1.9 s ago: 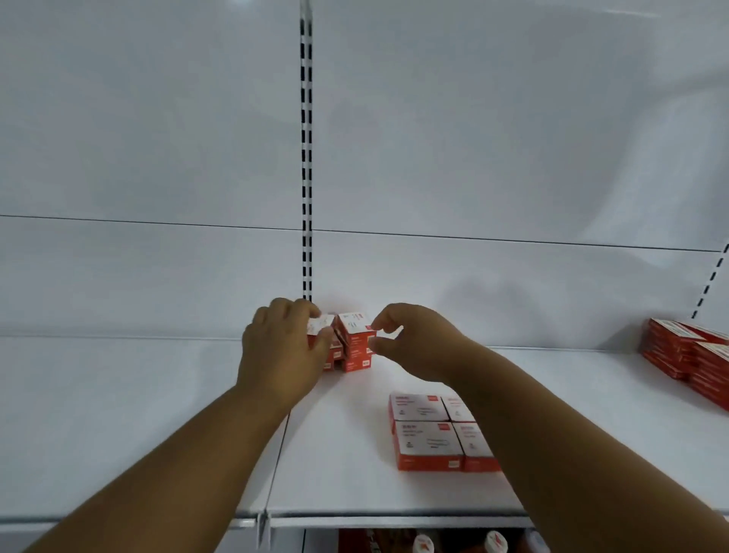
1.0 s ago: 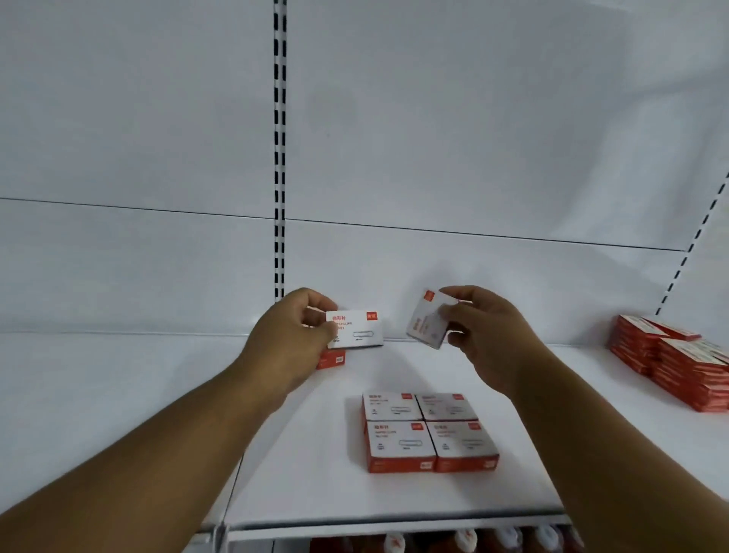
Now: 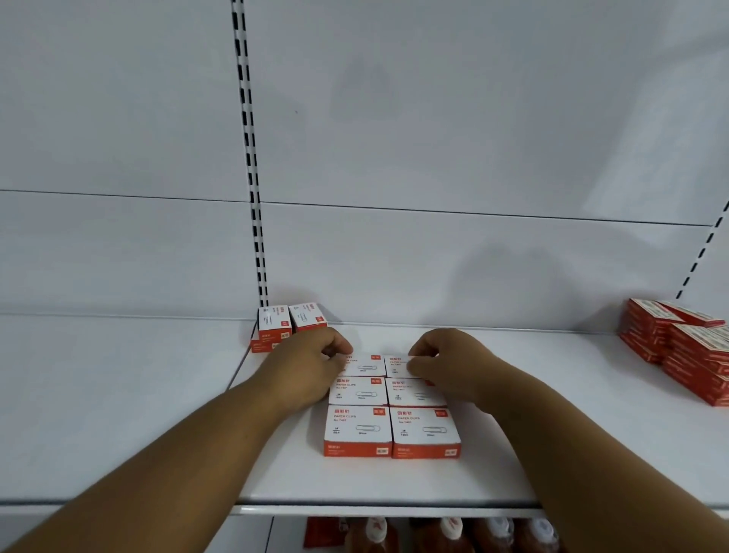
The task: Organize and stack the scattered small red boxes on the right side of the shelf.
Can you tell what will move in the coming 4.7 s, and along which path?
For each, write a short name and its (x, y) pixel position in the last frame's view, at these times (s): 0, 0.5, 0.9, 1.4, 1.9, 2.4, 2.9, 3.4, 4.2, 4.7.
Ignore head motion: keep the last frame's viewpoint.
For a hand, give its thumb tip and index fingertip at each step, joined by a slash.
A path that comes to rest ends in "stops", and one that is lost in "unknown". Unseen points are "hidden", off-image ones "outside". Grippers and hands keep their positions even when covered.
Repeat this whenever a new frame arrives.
white and red paper clip box: (273, 320) (277, 321) (269, 314) (266, 315) (358, 330) (358, 343) stops
white and red paper clip box: (308, 316) (308, 316) (307, 315) (376, 314) (416, 335) (401, 345) stops
white and red paper clip box: (264, 342) (264, 342) (264, 342) (264, 342) (264, 342) (264, 342) (258, 330) (253, 318) (289, 313) (356, 319)
white and red paper clip box: (303, 334) (303, 334) (303, 334) (303, 334) (303, 334) (303, 334) (303, 334) (293, 324) (374, 305) (395, 324)
left hand: (345, 353)/(352, 351) (264, 315)/(268, 303) (272, 322)/(267, 290) (267, 311)/(251, 299) (339, 321)/(349, 302) (340, 335)/(337, 350) (289, 306)/(295, 297) (277, 345)/(271, 298) (305, 323)/(303, 295) (350, 316)/(355, 312)
right hand: (411, 363)/(412, 368) (332, 318)/(340, 324) (315, 320)/(322, 316) (390, 313)/(387, 305) (426, 322)/(419, 321) (411, 339)/(409, 335) (369, 318)/(381, 304) (294, 337)/(311, 319) (390, 300)/(381, 291) (410, 319)/(399, 320)

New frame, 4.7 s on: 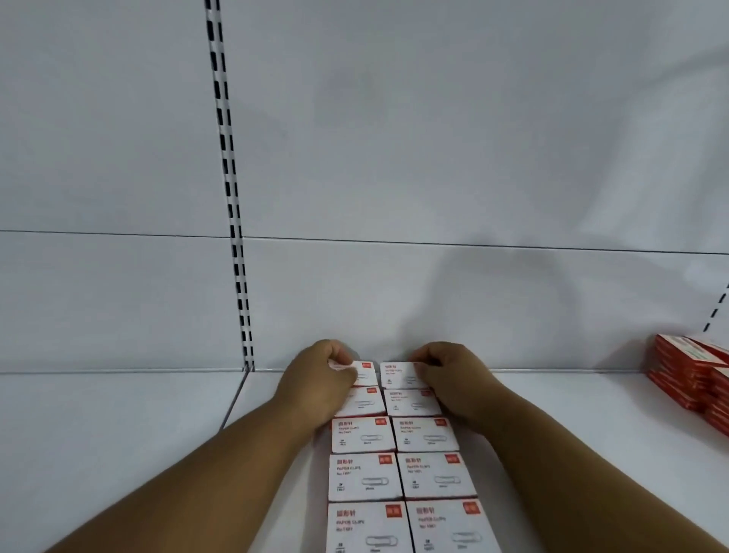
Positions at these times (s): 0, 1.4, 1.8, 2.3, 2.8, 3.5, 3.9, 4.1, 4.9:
left hand: (350, 366)/(355, 363) (361, 366)/(376, 367) outside/(392, 487) outside/(392, 495) outside/(367, 463) outside/(361, 473) outside/(363, 473) (353, 449)/(318, 461) (338, 422)/(316, 461)
right hand: (418, 367)/(406, 368) (410, 370)/(402, 362) outside/(432, 484) outside/(432, 500) outside/(447, 465) outside/(460, 520) outside/(450, 496) (449, 461)/(458, 461) (427, 424)/(448, 436)

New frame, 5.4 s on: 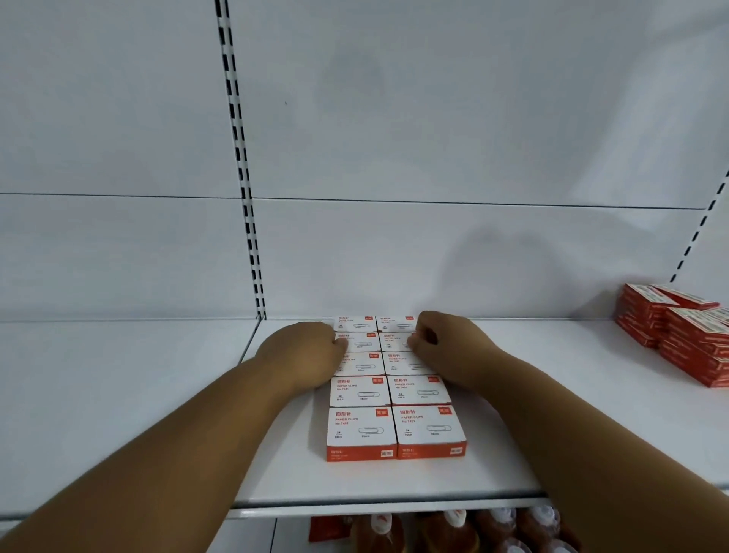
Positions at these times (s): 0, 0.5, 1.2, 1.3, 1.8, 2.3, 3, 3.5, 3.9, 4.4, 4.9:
left hand: (343, 334)/(331, 353) (346, 322)/(332, 343) (341, 311)/(327, 325) (348, 306)/(337, 302) (364, 321)/(369, 313) (329, 301)/(337, 303) (339, 316)/(330, 338) (345, 331)/(331, 354) (342, 332)/(327, 359) (344, 355)/(319, 386) (343, 353)/(321, 392)
right hand: (410, 336)/(425, 346) (411, 325)/(429, 337) (398, 321)/(399, 323) (399, 318)/(399, 320) (395, 324)/(397, 325) (426, 301)/(424, 314) (410, 317)/(423, 338) (414, 330)/(434, 358) (412, 333)/(434, 362) (419, 355)/(447, 387) (425, 351)/(451, 386)

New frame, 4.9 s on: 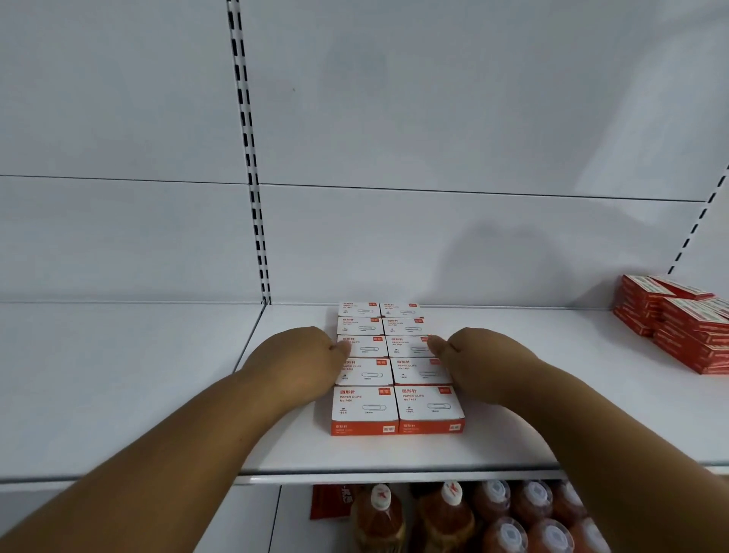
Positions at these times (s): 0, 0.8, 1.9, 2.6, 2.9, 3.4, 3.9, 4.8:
left hand: (347, 336)/(326, 373) (349, 365)/(326, 400) (391, 416)/(386, 354) (328, 271)/(324, 272) (339, 276)/(344, 283) (343, 281)/(354, 290) (333, 270)/(346, 280) (333, 267)/(339, 283)
right hand: (427, 335)/(451, 369) (431, 360)/(461, 396) (419, 418)/(409, 373) (463, 266)/(431, 290) (443, 260)/(419, 280) (434, 265)/(412, 283) (429, 268)/(409, 286) (432, 265)/(415, 284)

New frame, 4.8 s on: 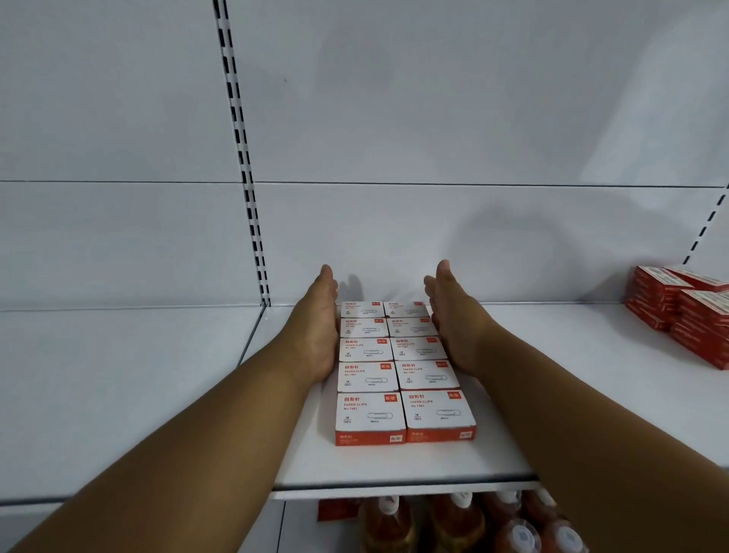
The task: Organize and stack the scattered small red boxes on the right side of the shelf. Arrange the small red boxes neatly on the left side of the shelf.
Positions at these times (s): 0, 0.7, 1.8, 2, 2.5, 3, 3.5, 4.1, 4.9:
small red staple box: hidden hidden (711, 304) (711, 304) (710, 295) (661, 297) (591, 409) (579, 444) (631, 418)
small red staple box: hidden hidden hidden outside outside outside (658, 403) (669, 414) (677, 415)
left hand: (333, 267)/(340, 283) (341, 285)/(359, 302) (702, 340)/(688, 313) outside/(716, 298) (708, 299)/(703, 316) (629, 291)/(681, 271) (611, 404)/(564, 382) (569, 452)/(614, 414) (650, 424)/(631, 390)
right hand: (437, 262)/(419, 282) (440, 280)/(421, 307) (713, 309)/(712, 284) outside outside outside (671, 417)/(656, 377) (692, 429)/(673, 409) (700, 431)/(680, 416)

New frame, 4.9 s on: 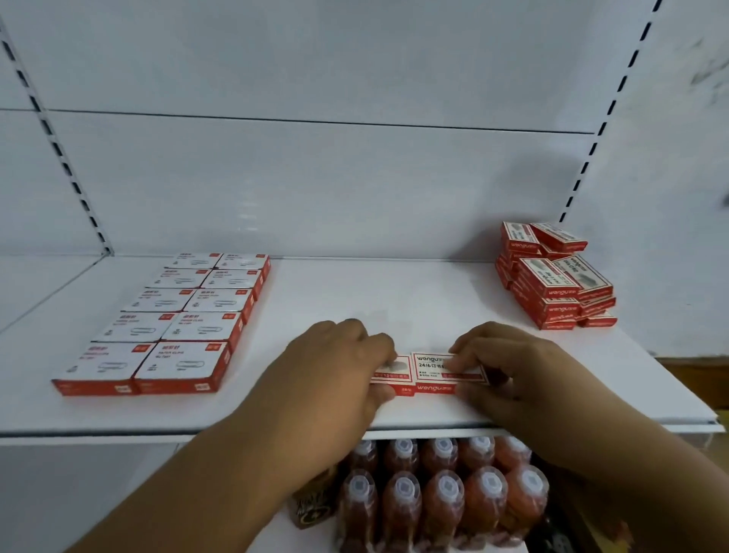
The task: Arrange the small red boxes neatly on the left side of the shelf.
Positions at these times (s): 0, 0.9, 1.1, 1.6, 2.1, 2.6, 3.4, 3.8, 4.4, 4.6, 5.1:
small red staple box: (548, 276) (548, 276) (548, 276) (548, 276) (539, 277) (511, 268) (384, 341) stops
small red staple box: (584, 275) (584, 275) (584, 275) (606, 276) (586, 280) (586, 258) (426, 340) (426, 341) (424, 343) (437, 345) hidden
left hand: (403, 379)/(404, 345) (399, 383)/(394, 350) (403, 376)/(385, 320) (541, 297)/(517, 284) (523, 261)/(509, 283) (488, 249)/(502, 253) (403, 364)/(398, 326) (402, 370)/(400, 330) (403, 371)/(400, 334) (430, 346)/(422, 306) (577, 294)/(549, 279)
right hand: (457, 388)/(444, 372) (449, 386)/(440, 370) (451, 377)/(447, 344) (591, 297)/(601, 286) (596, 272)/(593, 291) (594, 259)/(592, 248) (436, 371)/(430, 349) (435, 372)/(434, 357) (434, 370)/(431, 352) (468, 333)/(460, 311) (574, 295)/(579, 276)

